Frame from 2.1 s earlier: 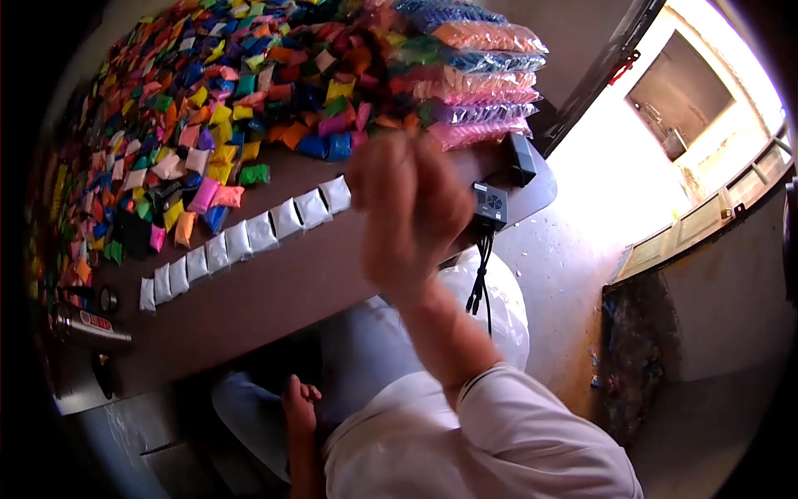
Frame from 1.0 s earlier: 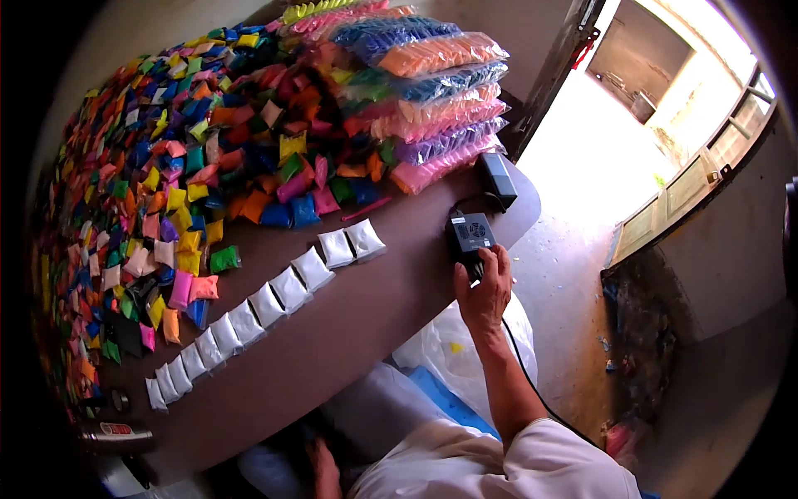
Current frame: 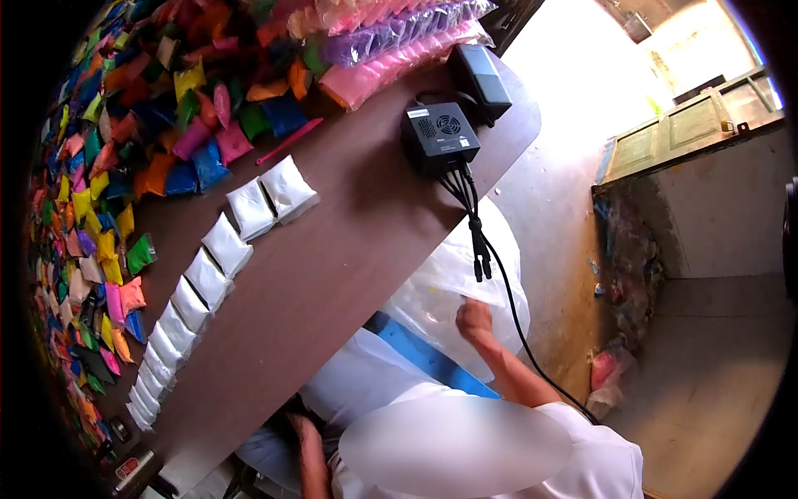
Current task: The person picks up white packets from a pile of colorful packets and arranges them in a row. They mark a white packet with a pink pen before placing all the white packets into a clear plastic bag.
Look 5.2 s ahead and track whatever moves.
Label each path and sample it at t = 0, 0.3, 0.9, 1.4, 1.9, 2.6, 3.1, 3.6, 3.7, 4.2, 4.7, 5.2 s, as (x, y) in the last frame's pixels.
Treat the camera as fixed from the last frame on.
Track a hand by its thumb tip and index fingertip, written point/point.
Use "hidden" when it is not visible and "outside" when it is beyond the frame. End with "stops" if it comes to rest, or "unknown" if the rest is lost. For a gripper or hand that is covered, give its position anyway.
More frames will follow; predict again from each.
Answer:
clear plastic bag: hidden hidden hidden hidden hidden hidden hidden (447, 321) (429, 344) (352, 407) (292, 471) (303, 458)
right hand: (463, 306)/(463, 302) (462, 276)/(473, 265) (449, 280)/(452, 272) (469, 280)/(472, 280) (419, 319)/(417, 315) (451, 334)/(457, 308) (443, 310)/(439, 312) (472, 308)/(464, 315) (454, 321)/(444, 332) (395, 399)/(370, 411) outside/(303, 494) outside

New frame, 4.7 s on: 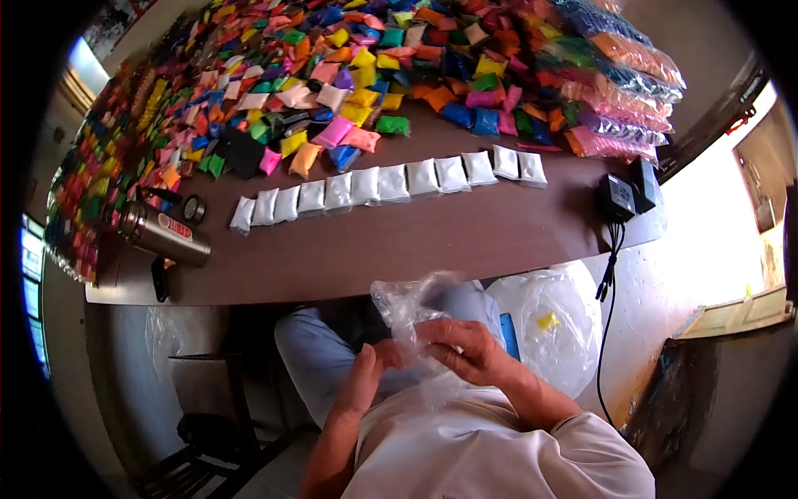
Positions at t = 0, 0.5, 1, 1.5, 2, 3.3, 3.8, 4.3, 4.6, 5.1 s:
clear plastic bag: (418, 324) (426, 327) (440, 326) (446, 319) (440, 338) (426, 295) (447, 306) (434, 293) (440, 296) (426, 307)
left hand: (362, 344)/(401, 357) (359, 361)/(377, 349) (361, 351)/(370, 337) (372, 347)/(381, 337) (360, 341)/(379, 352) (394, 360)/(392, 350) (396, 357)/(394, 348) (393, 355)/(396, 357) (386, 350)/(388, 353) (369, 347)/(389, 357)
right hand: (432, 354)/(420, 343) (413, 373)/(400, 362) (427, 384)/(427, 380) (429, 378)/(430, 374) (410, 374)/(405, 351) (413, 377)/(408, 370) (408, 376)/(401, 358) (406, 378)/(401, 363) (408, 378)/(399, 365) (526, 263)/(529, 248)

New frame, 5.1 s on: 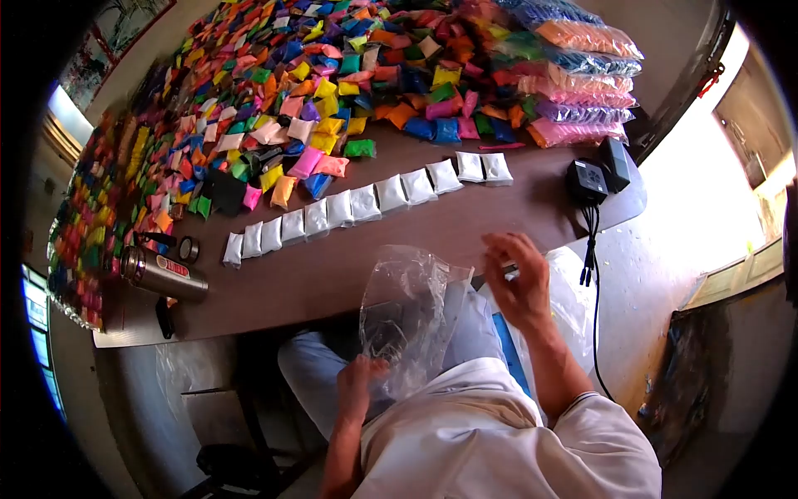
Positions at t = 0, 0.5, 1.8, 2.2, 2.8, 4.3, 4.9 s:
clear plastic bag: (409, 314) (412, 320) (399, 324) (366, 359) (307, 115) hidden (651, 281)
left hand: (360, 358)/(381, 366) (358, 359)/(379, 367) (334, 354)/(354, 363) (357, 362)/(363, 356) (378, 365)/(388, 379) (390, 327)/(391, 341) (380, 336)/(372, 339)
right hand: (488, 259)/(489, 244) (455, 257)/(455, 247) (484, 286)/(468, 270) (413, 402)/(390, 344) (453, 154)/(460, 124) (567, 142)/(564, 142) (531, 341)/(532, 343)

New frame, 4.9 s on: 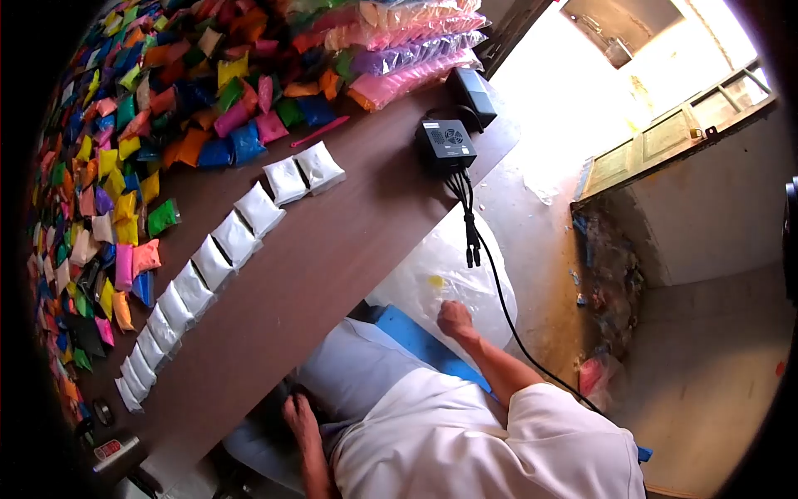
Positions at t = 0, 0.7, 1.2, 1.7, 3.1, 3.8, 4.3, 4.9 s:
clear plastic bag: hidden hidden hidden hidden (379, 388) (327, 424) (328, 423) (311, 440)
left hand: (295, 395)/(291, 396) (294, 395)/(296, 399) (295, 400)/(296, 401) (294, 403)/(289, 404) (292, 413)/(315, 409) (263, 489)/(293, 459) (281, 459)/(299, 451) (252, 489)/(279, 488)
right hand: (442, 313)/(444, 313) (433, 298)/(434, 294) (447, 294)/(449, 279) (414, 309)/(413, 300) (384, 331)/(380, 356) (360, 348)/(346, 364) (345, 360)/(339, 371) (368, 304)/(347, 313)

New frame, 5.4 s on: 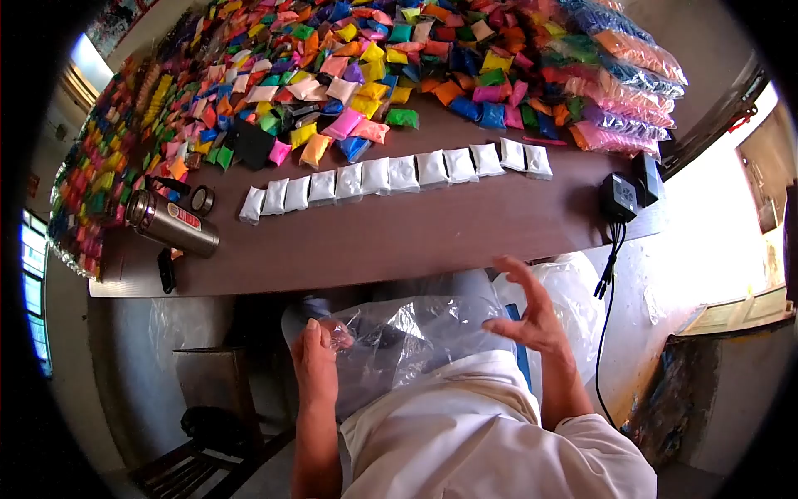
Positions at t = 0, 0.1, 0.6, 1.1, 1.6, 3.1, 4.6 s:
clear plastic bag: (411, 339) (409, 339) (406, 340) (404, 323) (398, 315) (425, 276) (420, 223)
left hand: (310, 322)/(331, 332) (308, 322)/(330, 332) (304, 325)/(325, 344) (317, 333)/(346, 324) (323, 319)/(341, 315) (329, 286)/(348, 285) (339, 224)/(351, 233)
right hand: (489, 319)/(507, 260) (468, 343)/(479, 275) (473, 298)/(474, 294) (474, 287)/(475, 287) (479, 264)/(470, 270) (514, 217)/(511, 213) (383, 275)/(367, 255)

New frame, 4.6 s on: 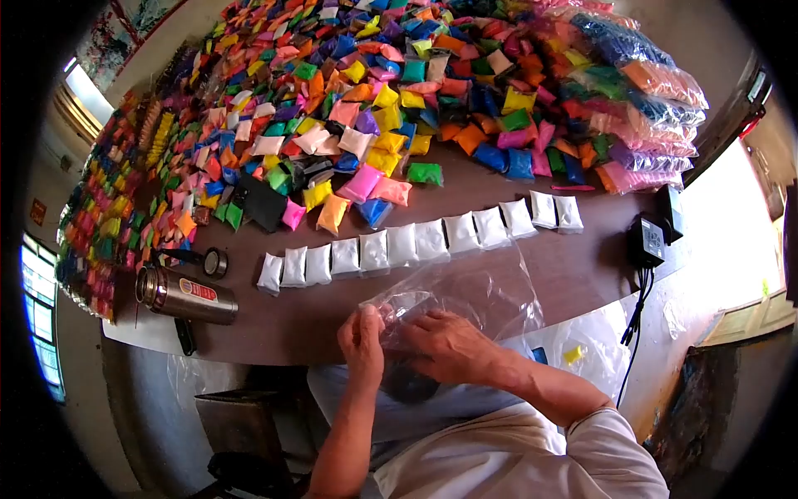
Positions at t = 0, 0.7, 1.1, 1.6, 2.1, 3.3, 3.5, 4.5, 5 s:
clear plastic bag: (455, 303) (459, 295) (477, 315) (462, 299) (474, 295) (460, 297) (454, 287) (457, 298) (471, 296)
left hand: (370, 309)/(383, 314) (377, 315)/(386, 308) (383, 317)/(390, 312) (382, 316)/(391, 313) (397, 322)/(395, 313) (383, 320)/(388, 313) stops
right hand: (419, 358)/(402, 340) (437, 352)/(431, 342) (522, 317)/(517, 304) (472, 331)/(465, 316) (412, 348)/(407, 329) (413, 348)/(409, 335) (411, 348)/(399, 334) (403, 354)/(395, 338) (403, 351)/(393, 330)

